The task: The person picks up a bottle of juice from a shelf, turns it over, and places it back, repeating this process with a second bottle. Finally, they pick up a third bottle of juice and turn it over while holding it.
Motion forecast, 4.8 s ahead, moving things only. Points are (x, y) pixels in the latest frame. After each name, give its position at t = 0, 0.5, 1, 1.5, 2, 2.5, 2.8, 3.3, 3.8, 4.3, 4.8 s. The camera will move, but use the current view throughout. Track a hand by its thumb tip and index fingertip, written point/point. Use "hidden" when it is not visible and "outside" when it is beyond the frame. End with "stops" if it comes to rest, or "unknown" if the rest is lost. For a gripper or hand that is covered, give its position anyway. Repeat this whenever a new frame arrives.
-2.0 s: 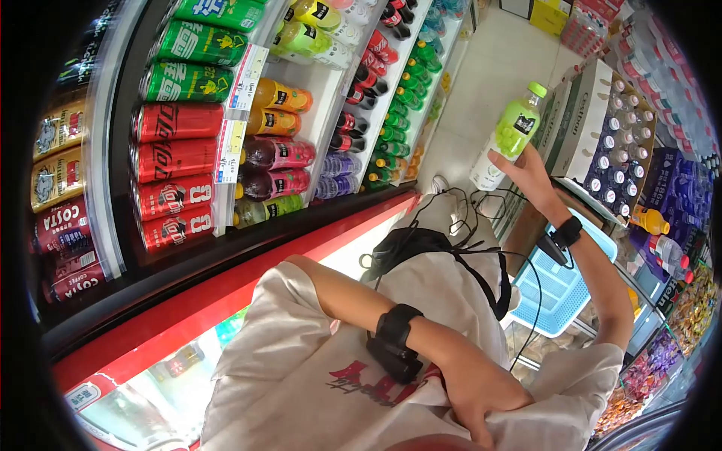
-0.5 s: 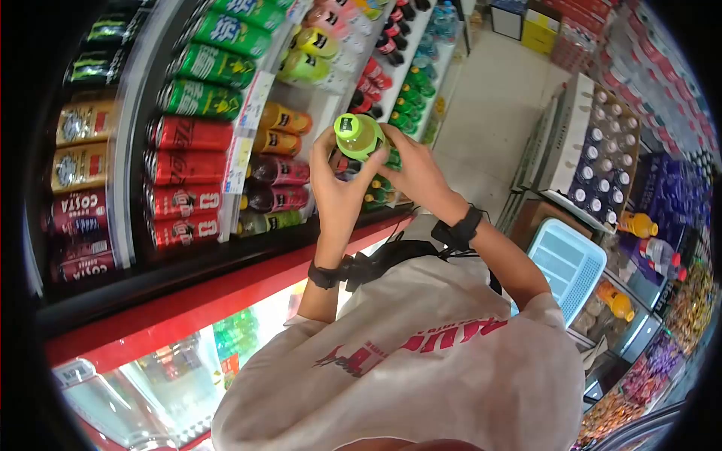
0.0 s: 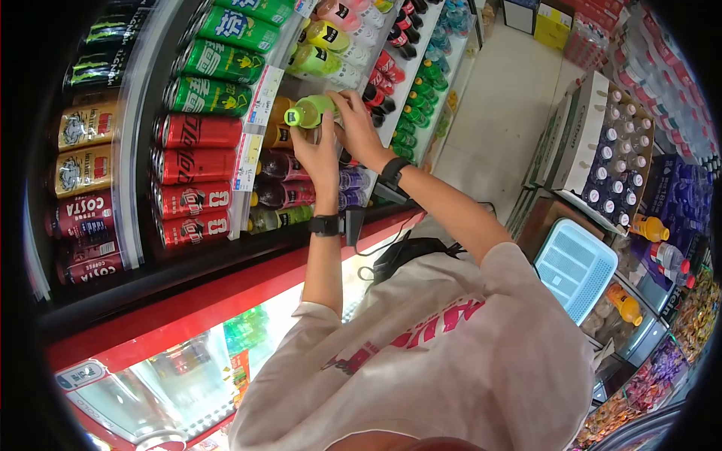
green grape juice bottle: (316, 112) (308, 95) (308, 87) (304, 86) (298, 87) (292, 86) (293, 84) (291, 85) (289, 74) (300, 79) (303, 84)
left hand: (328, 115)/(308, 107) (308, 89)/(308, 96) (303, 92)/(315, 96) (311, 91)/(318, 88) (306, 99)/(318, 93) (317, 129)/(333, 129) (308, 138)/(325, 136) (306, 131)/(321, 133) (301, 134)/(313, 133) (300, 139)/(311, 139) (301, 145)/(312, 141)
right hand: (334, 123)/(332, 93) (329, 106)/(332, 84) (315, 105)/(318, 83) (315, 102)/(316, 81) (309, 95)/(312, 80) (298, 88)/(301, 81) (295, 92)/(297, 88) (282, 96)/(289, 80) (273, 95)/(272, 79) (270, 89)/(270, 78) (260, 90)/(267, 84)

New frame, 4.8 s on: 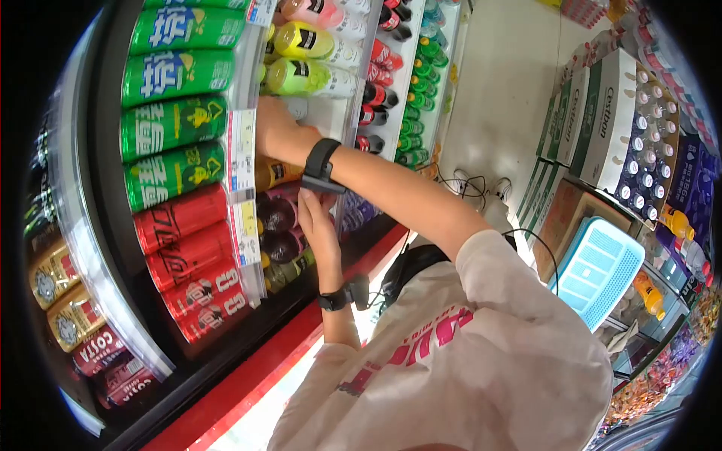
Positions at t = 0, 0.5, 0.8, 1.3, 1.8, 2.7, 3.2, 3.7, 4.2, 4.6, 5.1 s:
green grape juice bottle: (287, 108) (270, 121) (309, 134) (312, 146) (330, 139) (296, 112) (292, 111) (290, 110) (296, 110) (288, 111) (294, 102)
left hand: (302, 190)/(314, 175) (316, 187)/(320, 174) (325, 173)/(299, 161) (343, 159)/(313, 150) (340, 144)/(347, 144) (321, 112)/(321, 110) (326, 105)/(326, 104) (331, 109)/(327, 108) (337, 119)/(331, 118) (338, 121)/(331, 121) (315, 132)/(302, 128)
right hand: (234, 130)/(241, 119) (268, 134)/(262, 111) (304, 148)/(295, 119) (313, 176)/(299, 129) (366, 173)/(376, 151) (341, 135)/(348, 112) (311, 136)/(321, 109) (312, 127)/(321, 113) (304, 130)/(316, 107) (314, 137)/(326, 115) (328, 135)/(319, 112)

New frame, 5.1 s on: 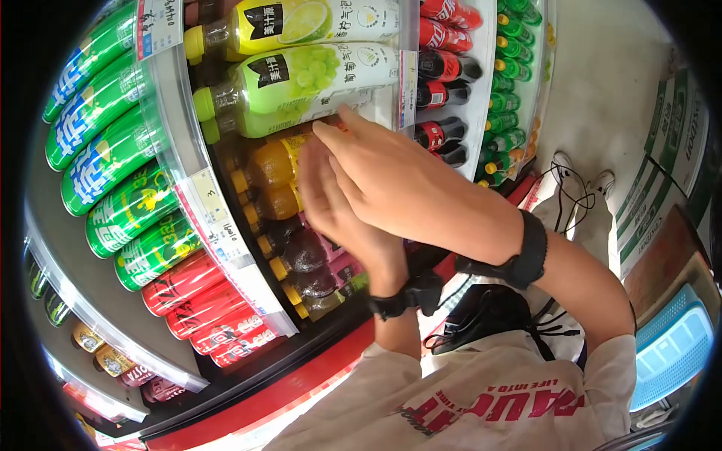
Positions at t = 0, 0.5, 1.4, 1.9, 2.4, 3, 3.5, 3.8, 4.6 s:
green grape juice bottle: (282, 121) (279, 119) (285, 177) hidden hidden hidden hidden hidden hidden
left hand: (325, 161)/(316, 146) (255, 137)/(221, 125) (291, 195)/(268, 192) (282, 143)/(258, 150) (272, 192)/(265, 185) (149, 431)/(136, 418) (127, 426)/(120, 412) unknown
right hand: (346, 164)/(329, 124) (340, 149)/(293, 113) (331, 177)/(270, 126) unknown

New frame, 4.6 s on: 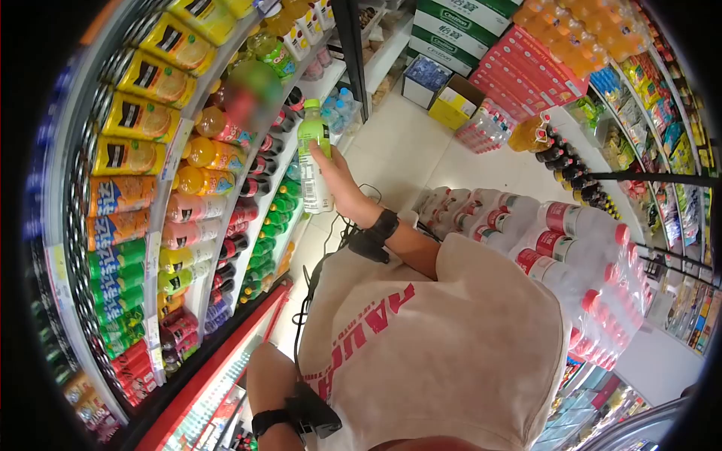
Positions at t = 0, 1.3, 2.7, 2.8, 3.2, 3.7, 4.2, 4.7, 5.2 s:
green grape juice bottle: (315, 158) (215, 343) (217, 299) (221, 302) (214, 330) (189, 317) (173, 293) (165, 287) (168, 289)
left hand: (212, 390)/(211, 389) (236, 361)/(212, 353) (190, 316)/(197, 309) (203, 326)/(206, 316) (227, 328)/(217, 335) (201, 316)/(194, 322) (180, 291)/(181, 297) (175, 282)/(170, 293) (177, 284)/(173, 293)
right hand: (314, 142)/(309, 146) (212, 353)/(208, 330) (221, 310)/(205, 292) (222, 311)/(208, 293) (208, 330)/(217, 320) (221, 310)/(234, 304) (226, 292)/(240, 287) (244, 277)/(259, 273) (224, 293)/(223, 286)

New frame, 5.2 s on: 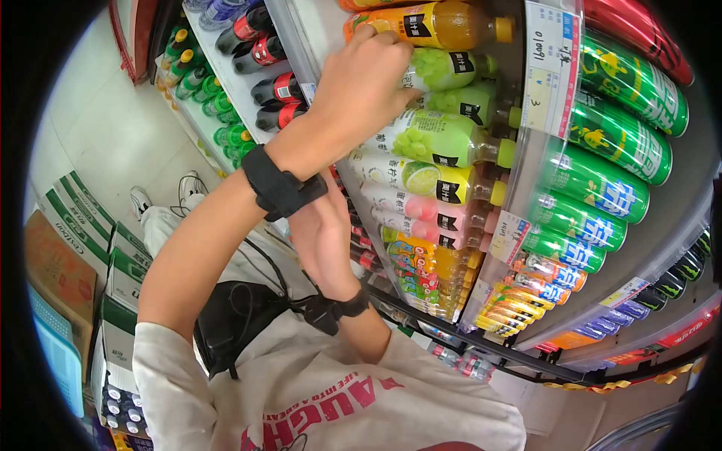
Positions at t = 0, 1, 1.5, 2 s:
left hand: (410, 92)/(406, 52) (404, 92)/(414, 47) (393, 85)/(398, 47) (397, 88)/(404, 49)
right hand: (314, 181)/(303, 149) (382, 151)/(344, 110) (367, 169)/(337, 126) (340, 175)/(323, 146)

